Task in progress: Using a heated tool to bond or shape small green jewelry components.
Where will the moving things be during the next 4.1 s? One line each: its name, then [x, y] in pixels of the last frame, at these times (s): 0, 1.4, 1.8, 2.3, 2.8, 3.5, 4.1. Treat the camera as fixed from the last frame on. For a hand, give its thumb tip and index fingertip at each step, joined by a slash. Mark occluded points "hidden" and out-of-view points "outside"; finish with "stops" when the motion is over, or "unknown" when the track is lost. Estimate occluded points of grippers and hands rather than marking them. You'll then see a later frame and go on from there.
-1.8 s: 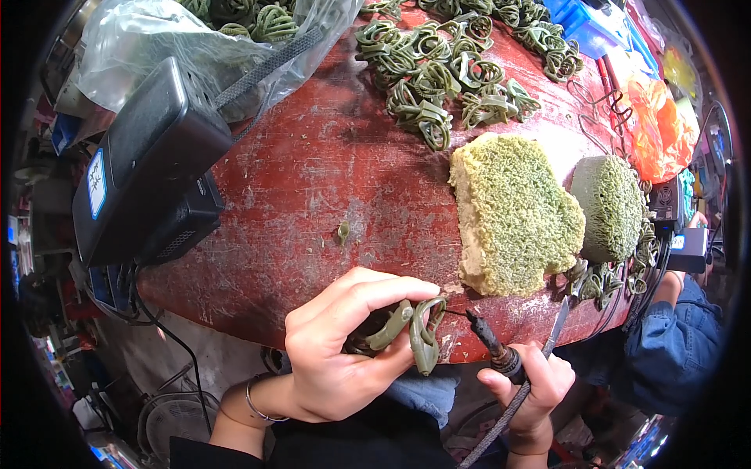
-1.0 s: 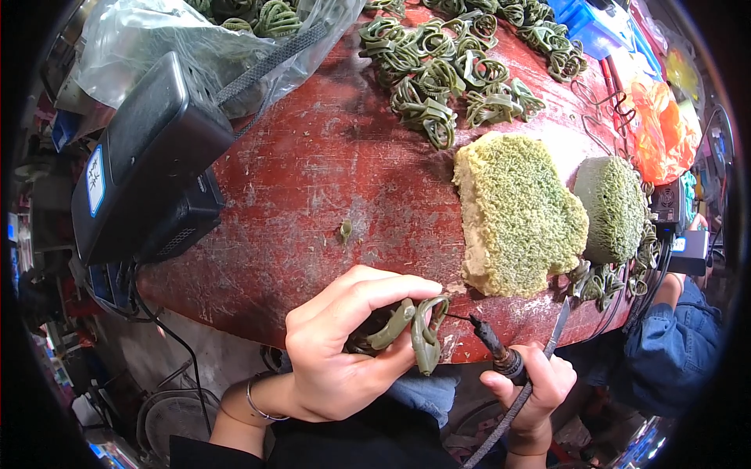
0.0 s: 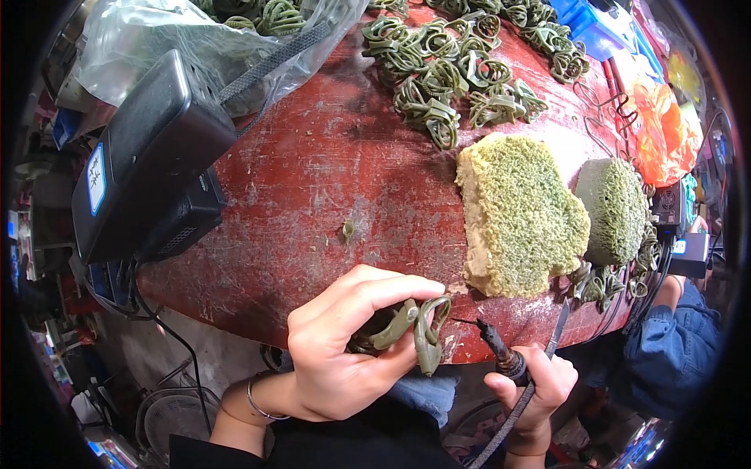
black soldering iron: [503, 356] [591, 292] [517, 343] [498, 343] stops
olive green claw clip: [431, 335] [389, 322] [428, 317] [424, 321] stops
olive green claw clip: [384, 329] [352, 318] [380, 318] stops
left hand: [416, 322]/[433, 283] [403, 303]/[387, 286] [426, 309]/[424, 282] [412, 322]/[422, 287] [410, 321]/[420, 284] [421, 306]/[414, 286] [425, 304]/[419, 286]
right hand: [465, 379]/[508, 359] [572, 316]/[583, 314] [500, 374]/[508, 356] [480, 372]/[493, 359] [472, 371]/[488, 351] [490, 366]/[495, 361] [477, 370]/[491, 353]

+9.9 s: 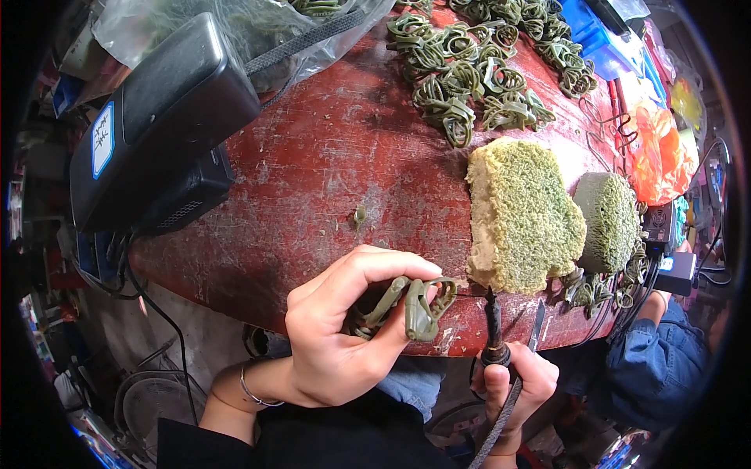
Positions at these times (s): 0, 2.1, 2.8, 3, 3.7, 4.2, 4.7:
black soldering iron: [494, 340] [574, 358] [582, 366] [583, 373] [578, 375] [577, 350] [573, 328]
olive green claw clip: hidden [498, 340] [502, 346] [503, 351] [500, 349] [462, 314] [458, 168]
olive green claw clip: hidden [405, 350] [415, 356] [423, 357] [420, 361] [431, 305] [442, 225]
olive green claw clip: [456, 124] [456, 124] [456, 124] [456, 124] [456, 124] [456, 124] [469, 180]
right hand: [471, 368]/[486, 350] [491, 360]/[514, 346] [488, 367]/[513, 356] [495, 376]/[517, 362] [493, 374]/[513, 361] [519, 360]/[507, 339] [531, 341]/[509, 329]

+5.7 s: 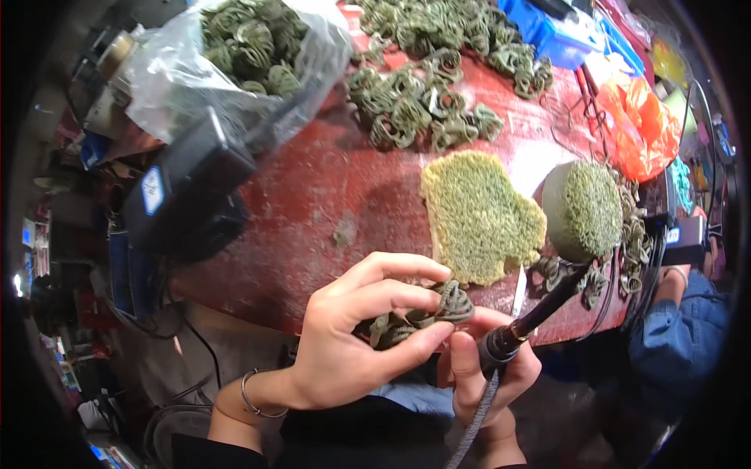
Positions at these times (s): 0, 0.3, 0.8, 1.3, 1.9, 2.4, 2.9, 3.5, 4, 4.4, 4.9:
black soldering iron: [519, 331] [535, 330] [531, 336] [527, 339] [483, 341] [477, 339] [485, 341] [484, 339] [478, 341] stops
olive green claw clip: [387, 329] [389, 351] [392, 333] [393, 333] [378, 312] stops
olive green claw clip: [452, 305] [464, 318] [459, 315] [456, 315] [425, 281] stops
left hand: [437, 329]/[435, 302] [443, 358]/[447, 321] [447, 354]/[427, 288] [445, 349]/[433, 279] [429, 316]/[406, 258] [420, 312]/[402, 252] [428, 314]/[405, 255] unknown
right hand: [445, 338]/[461, 310] [463, 334]/[475, 310] [456, 335]/[466, 325] [454, 338]/[474, 319] [450, 360]/[483, 346] [445, 360]/[479, 347] [447, 359]/[483, 347] [448, 358]/[488, 348] [445, 359]/[485, 350] [447, 360]/[486, 349] [442, 360]/[480, 348]

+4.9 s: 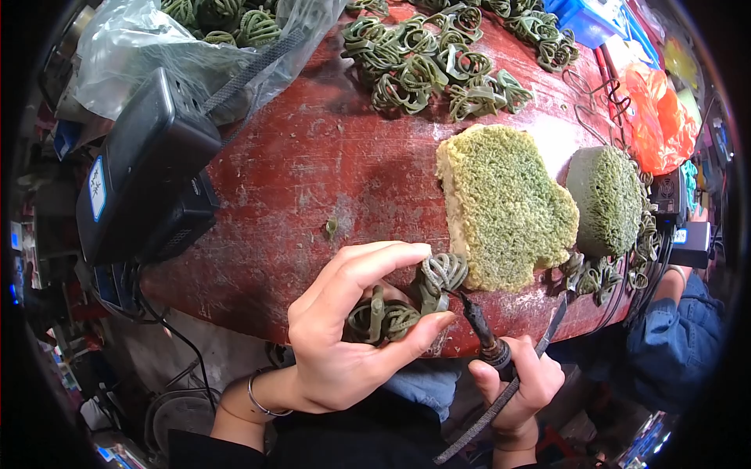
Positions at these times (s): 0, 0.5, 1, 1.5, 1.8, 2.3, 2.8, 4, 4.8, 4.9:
black soldering iron: [488, 340] [495, 343] [530, 340] [559, 348] [551, 346] [554, 358] [559, 352] [494, 339] [499, 333] [504, 336]
olive green claw clip: [381, 319] [379, 316] [383, 328] [403, 355] [402, 346] [402, 346] [410, 359] [387, 324] stops
olive green claw clip: [440, 280] [439, 278] [447, 291] [473, 334] [475, 335] [473, 345] [476, 344] [443, 297] stops
left hand: [435, 318]/[414, 251] [432, 316]/[409, 246] [438, 331]/[415, 255] [449, 367]/[453, 304] [442, 352]/[455, 308] [448, 348]/[465, 317] [451, 378]/[476, 309] [436, 335]/[439, 261] [424, 325]/[432, 258] [425, 325]/[433, 258]
right hand: [452, 363]/[491, 347] [457, 365]/[495, 347] [490, 370]/[493, 344] [471, 354]/[500, 311] [468, 358]/[494, 308] [459, 373]/[482, 340] [470, 373]/[488, 351] [456, 370]/[493, 339] stops

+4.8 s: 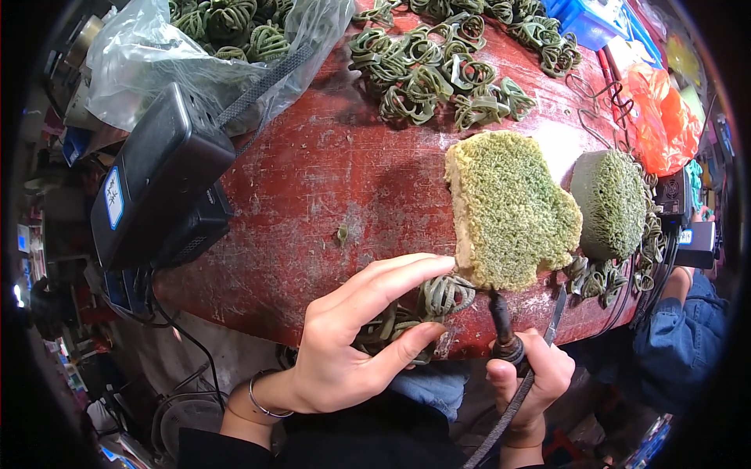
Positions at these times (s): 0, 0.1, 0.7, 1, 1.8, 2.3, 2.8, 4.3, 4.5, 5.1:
black soldering iron: [505, 335] [509, 339] [490, 341] [489, 345] [515, 343] [502, 341] hidden [530, 339] stops
olive green claw clip: [390, 327] [390, 327] [386, 326] [384, 325] [386, 321] [383, 319] hidden [388, 321] [388, 321] [405, 327]
olive green claw clip: [446, 298] [445, 297] [442, 295] [441, 294] [441, 296] [432, 296] hidden [448, 299] [449, 296] [467, 305]

